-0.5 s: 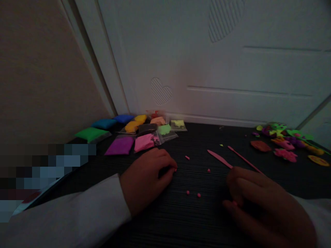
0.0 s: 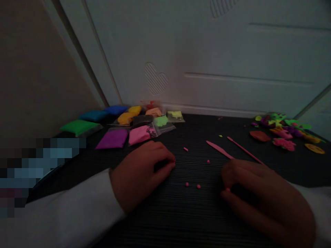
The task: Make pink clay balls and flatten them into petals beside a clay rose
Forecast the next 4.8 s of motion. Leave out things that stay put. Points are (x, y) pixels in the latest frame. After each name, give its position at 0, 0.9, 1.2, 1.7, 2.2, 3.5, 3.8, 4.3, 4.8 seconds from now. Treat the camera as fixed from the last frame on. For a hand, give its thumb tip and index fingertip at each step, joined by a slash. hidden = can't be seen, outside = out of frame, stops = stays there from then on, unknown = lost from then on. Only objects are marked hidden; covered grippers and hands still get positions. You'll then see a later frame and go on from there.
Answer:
small pink clay ball: (228, 189) (218, 186) (222, 191) (224, 192) hidden hidden (218, 190) (216, 188) (214, 186)
right hand: (228, 193)/(230, 196) (225, 189)/(216, 190) (220, 196)/(220, 194) (220, 197)/(223, 196) (228, 188)/(208, 186) (220, 199)/(232, 202) (221, 192)/(216, 193) (216, 191)/(213, 192) (220, 189)/(205, 185)

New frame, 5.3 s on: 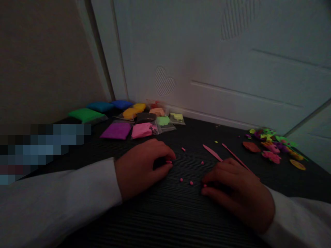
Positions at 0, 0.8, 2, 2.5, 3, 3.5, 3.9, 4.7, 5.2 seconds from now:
pink clay piece: (169, 162) (171, 161) (192, 178) (194, 181) (190, 176) (189, 179) (187, 176) (172, 159) (172, 160)
tiny pink clay bit: hidden hidden hidden hidden (201, 173) (192, 179) (193, 173) (203, 164) (206, 164)
left hand: (171, 165)/(174, 161) (171, 163)/(174, 159) (191, 182)/(191, 179) (191, 186)/(191, 184) (189, 179)/(188, 177) (187, 184)/(189, 181) (187, 182)/(187, 179) (172, 160)/(173, 159) (172, 160)/(173, 160)
right hand: (205, 192)/(204, 188) (214, 169)/(208, 167) (199, 185)/(193, 177) (205, 184)/(200, 180) (208, 180)/(203, 177) (200, 187)/(192, 180) (204, 184)/(193, 178) (211, 167)/(202, 167) (213, 167)/(207, 165)

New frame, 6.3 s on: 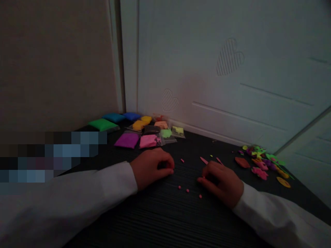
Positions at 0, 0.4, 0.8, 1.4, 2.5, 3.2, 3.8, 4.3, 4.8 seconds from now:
left hand: (172, 172)/(173, 169) (173, 169)/(174, 169) (171, 172)/(174, 168) (171, 169)/(178, 161) (175, 166)/(178, 157) (174, 173)/(179, 166) (173, 173)/(176, 172) (176, 168)/(185, 162) (171, 167)/(180, 164)
right hand: (201, 180)/(203, 179) (201, 183)/(206, 182) (203, 179)/(206, 181) (203, 179)/(199, 176) (202, 182)/(202, 180) (201, 183)/(197, 180) (206, 184)/(195, 173) (206, 181)/(197, 177) (204, 182)/(200, 181)

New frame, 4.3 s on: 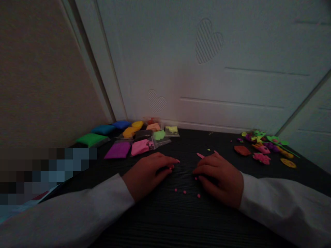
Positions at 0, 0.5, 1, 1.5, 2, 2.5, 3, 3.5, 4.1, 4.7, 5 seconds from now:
pink plastic clay knife: (201, 156) (201, 156) (201, 156) (201, 156) (201, 156) (201, 156) (201, 156) (201, 156) (208, 155) (208, 158) (208, 158)
left hand: (171, 170)/(180, 162) (165, 170)/(174, 166) (168, 168)/(171, 164) (169, 170)/(167, 170) (166, 171)/(169, 168) (174, 170)/(178, 168) (169, 171)/(175, 165) (173, 194)/(178, 189) (172, 193)/(176, 193) (173, 196)/(177, 194) (172, 198)/(177, 194)
right hand: (203, 179)/(193, 175) (201, 180)/(197, 179) (198, 182)/(197, 179) (198, 185)/(202, 181) (198, 186)/(200, 180) (199, 180)/(194, 176) (200, 180)/(193, 176) (200, 182)/(193, 179) (188, 196)/(185, 194) (187, 198)/(181, 195) (203, 196)/(197, 193)

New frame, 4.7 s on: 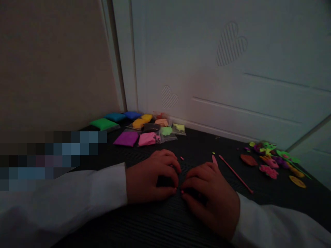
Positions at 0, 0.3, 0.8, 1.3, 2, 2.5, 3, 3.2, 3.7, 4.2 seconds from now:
small pink clay ball: (200, 196) (200, 196) (194, 194) (189, 193) stops
pink clay piece: hidden hidden hidden hidden (171, 165) (174, 169) (187, 176) (189, 176) (191, 175) (188, 178)
left hand: (174, 191)/(178, 189) (173, 192)/(178, 189) (173, 193)/(179, 188) (174, 192)/(179, 188) (172, 165)/(176, 161) (175, 171)/(173, 168) (186, 177)/(188, 176) (189, 180)/(189, 180) (189, 178)/(191, 180) (188, 180)/(188, 183)
right hand: (188, 195)/(183, 191) (204, 196)/(199, 192) (199, 196)/(195, 195) (195, 196)/(187, 193) (203, 190)/(193, 185) (202, 182)/(194, 176) (194, 183)/(190, 174) (193, 183)/(191, 176) (196, 181)/(193, 177) (195, 184)/(190, 180)

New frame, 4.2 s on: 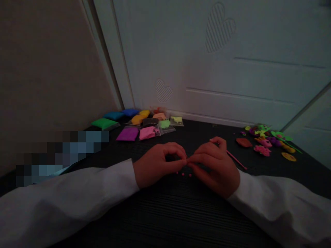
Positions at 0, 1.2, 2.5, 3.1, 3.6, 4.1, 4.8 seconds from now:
pink clay piece: (187, 162) (187, 159) (183, 164) (183, 163) (177, 155) (177, 158) (176, 159)
left hand: (187, 163)/(187, 166) (184, 160)/(187, 161) (182, 166)/(184, 166) (182, 164)/(184, 164) (177, 157)/(178, 156) (177, 157)/(179, 158) (176, 159)/(176, 160)
right hand: (193, 166)/(188, 163) (193, 164)/(191, 160) (191, 168)/(188, 164) (193, 172)/(189, 170) (202, 168)/(200, 167) (200, 174)/(204, 169) (198, 173)/(197, 169)

